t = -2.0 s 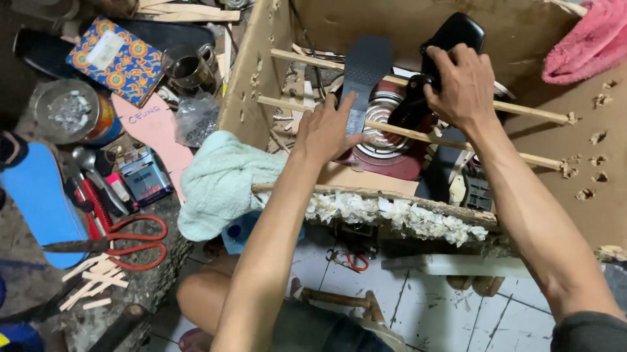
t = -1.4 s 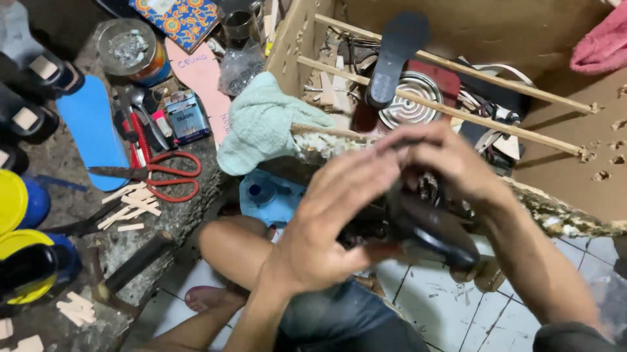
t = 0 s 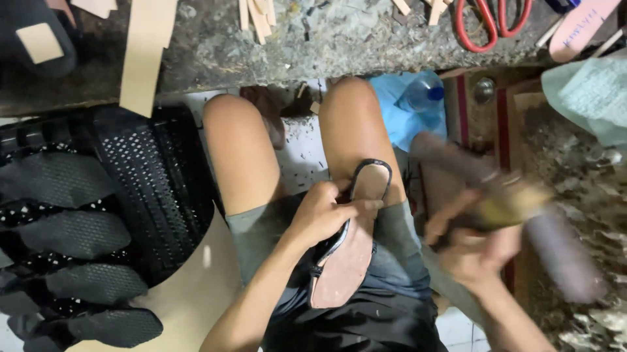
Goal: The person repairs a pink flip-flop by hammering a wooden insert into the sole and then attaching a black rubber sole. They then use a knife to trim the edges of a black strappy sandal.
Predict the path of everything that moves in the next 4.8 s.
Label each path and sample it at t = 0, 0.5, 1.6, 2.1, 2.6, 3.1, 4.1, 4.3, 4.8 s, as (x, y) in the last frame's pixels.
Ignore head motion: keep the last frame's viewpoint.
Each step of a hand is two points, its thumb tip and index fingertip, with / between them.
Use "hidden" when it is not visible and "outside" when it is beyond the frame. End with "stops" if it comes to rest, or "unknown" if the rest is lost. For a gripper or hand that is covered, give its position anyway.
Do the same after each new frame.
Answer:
black strappy sandal with pink underside: (350, 240) (353, 241) (321, 198) (314, 198) (319, 202) (327, 200) (334, 201) stops
hammer with black handle: (498, 213) (458, 201) (441, 215) (445, 238) (432, 256) (407, 275) (387, 49) (373, 47) (373, 47)
small beige insert strip: hidden hidden hidden hidden hidden hidden outside outside (272, 72)
left hand: (378, 206)/(346, 209) (370, 213)/(360, 214) (304, 211)/(285, 191) (298, 217)/(281, 206) (300, 218)/(281, 207) (309, 218)/(293, 211) (275, 184)/(250, 162) (267, 94)/(261, 78) (273, 101)/(260, 62)
right hand: (476, 218)/(438, 231) (447, 211)/(435, 244) (436, 227)/(435, 255) (438, 248)/(419, 280) (427, 269)/(410, 292) (380, 301)/(379, 284) (293, 39)/(287, 21) (259, 13)/outside (286, 94)/(284, 81)

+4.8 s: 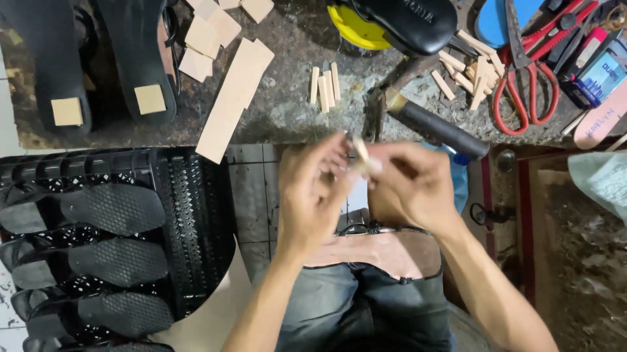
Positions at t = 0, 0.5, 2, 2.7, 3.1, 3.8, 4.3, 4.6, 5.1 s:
small beige insert strip: (362, 152) (406, 256) (426, 316) (392, 291) (353, 259) (350, 254) stops
small beige insert strip: (359, 164) (409, 277) (364, 317) (343, 306) (337, 298) (340, 296) (342, 295) (362, 299) (365, 283)
left hand: (355, 172)/(345, 139) (404, 277)/(413, 263) (337, 320)/(350, 311) (329, 308)/(346, 295) (331, 298)/(343, 281) (329, 298)/(346, 264) (326, 290)/(345, 261) (344, 297)/(350, 274) (323, 289)/(333, 269)
right hand: (359, 164)/(359, 154) (422, 279)/(415, 265) (454, 310)/(452, 326) (415, 303)/(415, 304) (373, 264)/(368, 260) (365, 256)/(361, 253) (374, 260)/(381, 258) (380, 316)/(377, 294) (379, 290)/(383, 286)

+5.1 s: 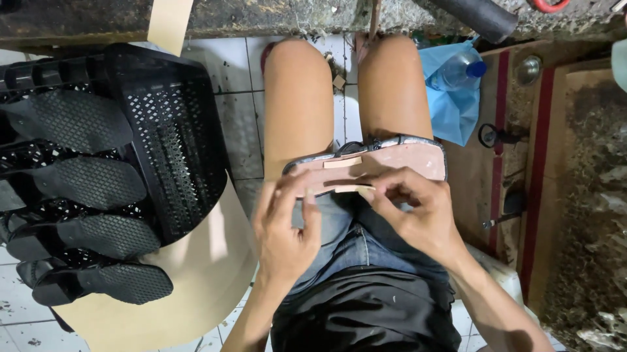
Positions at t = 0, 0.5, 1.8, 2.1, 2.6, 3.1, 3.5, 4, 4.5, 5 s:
black strappy sandal with pink underside: (364, 167) (363, 164) (361, 161) (364, 161) (363, 165) (396, 240) (476, 249) outside outside outside
small beige insert strip: (343, 162) (343, 162) (343, 162) (343, 162) (343, 162) (425, 213) (504, 262) outside outside outside
small beige insert strip: (353, 188) (342, 180) (342, 176) (347, 177) (349, 181) (422, 266) (529, 268) outside outside outside
left hand: (304, 192)/(314, 169) (325, 178)/(308, 154) (334, 179)/(308, 153) (332, 179)/(341, 164) (319, 184)/(287, 152) (424, 241)/(418, 194) (547, 245)/(512, 243) outside outside outside
right hand: (368, 195)/(373, 189) (363, 183)/(363, 179) (360, 176)/(373, 165) (354, 169)/(344, 152) (377, 186)/(374, 156) (443, 261)/(448, 243) (561, 258)/(563, 267) outside outside outside

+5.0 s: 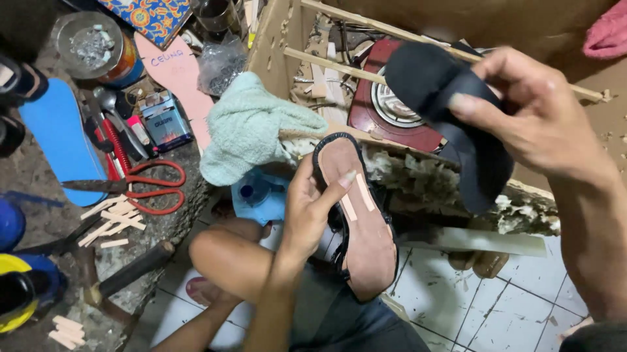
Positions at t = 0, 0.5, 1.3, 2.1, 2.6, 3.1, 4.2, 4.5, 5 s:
black strappy sandal with pink underside: (358, 215) outside outside outside outside outside outside outside outside
black rubber sole with block heel: (456, 122) (352, 351) outside outside outside outside outside outside outside
small beige insert strip: (347, 203) outside hidden hidden hidden hidden hidden hidden hidden
left hand: (351, 175)/(343, 158) (283, 336)/(261, 295) outside outside outside outside outside outside outside
right hand: (453, 103)/(472, 96) (322, 350)/(307, 303) outside outside outside outside/(279, 349) outside outside outside

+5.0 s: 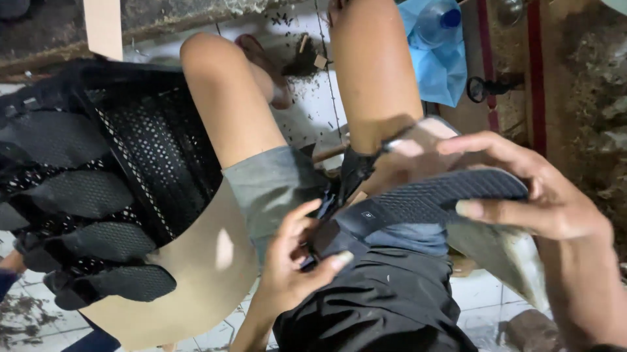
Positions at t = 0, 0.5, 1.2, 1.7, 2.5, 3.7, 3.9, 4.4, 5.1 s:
black strappy sandal with pink underside: (377, 184) (379, 185) (379, 184) (384, 183) (383, 183) (369, 194) (370, 194) (370, 217) (369, 226)
black rubber sole with block heel: (411, 207) (394, 221) (388, 214) (394, 209) (400, 198) (383, 209) (380, 214) (369, 239) (367, 242)
left hand: (346, 259)/(321, 202) (367, 243)/(355, 206) (364, 227)/(358, 207) (363, 223)/(353, 209) (377, 218)/(355, 223) (365, 213)/(352, 218) (363, 220)/(333, 201) (339, 225)/(336, 213) (340, 219)/(335, 227)
right hand: (468, 209)/(440, 156) (390, 235)/(392, 192) (388, 216)/(404, 201) (382, 207)/(396, 203) (414, 191)/(419, 187) (400, 198)/(412, 178) (397, 210)/(413, 183) (421, 219)/(443, 202) (413, 223)/(428, 209)

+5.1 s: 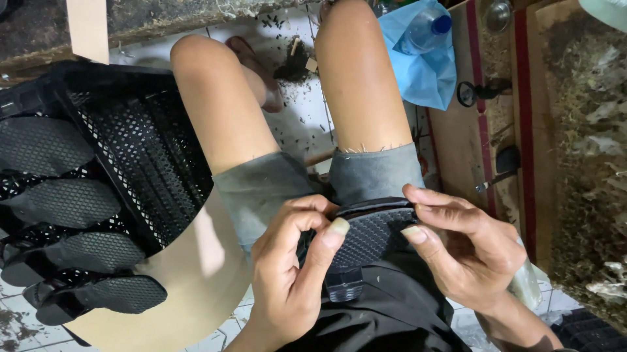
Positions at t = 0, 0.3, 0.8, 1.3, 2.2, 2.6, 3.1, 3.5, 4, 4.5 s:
black strappy sandal with pink underside: (364, 233) (362, 236) (360, 236) (365, 235) (347, 235) (335, 221) (323, 221) (307, 221) (313, 222) (330, 217)
black rubber sole with block heel: (362, 249) (360, 250) (360, 248) (368, 244) (347, 243) (337, 225) (323, 221) (307, 221) (313, 222) (330, 217)
left hand: (336, 226)/(330, 234) (330, 222)/(326, 239) (334, 223)/(328, 238) (360, 239)/(348, 226) (352, 207)/(349, 199) (325, 198)/(311, 220) (304, 203)/(289, 213) (278, 203)/(271, 213) (288, 206)/(261, 222) (323, 224)/(305, 215)
right hand: (408, 228)/(423, 214) (400, 230)/(417, 217) (401, 228)/(417, 213) (413, 217)/(429, 209) (391, 206)/(396, 175) (372, 168)/(370, 154) (344, 179)/(342, 166) (331, 230)/(337, 214) (329, 210)/(339, 218) (361, 192)/(364, 207)

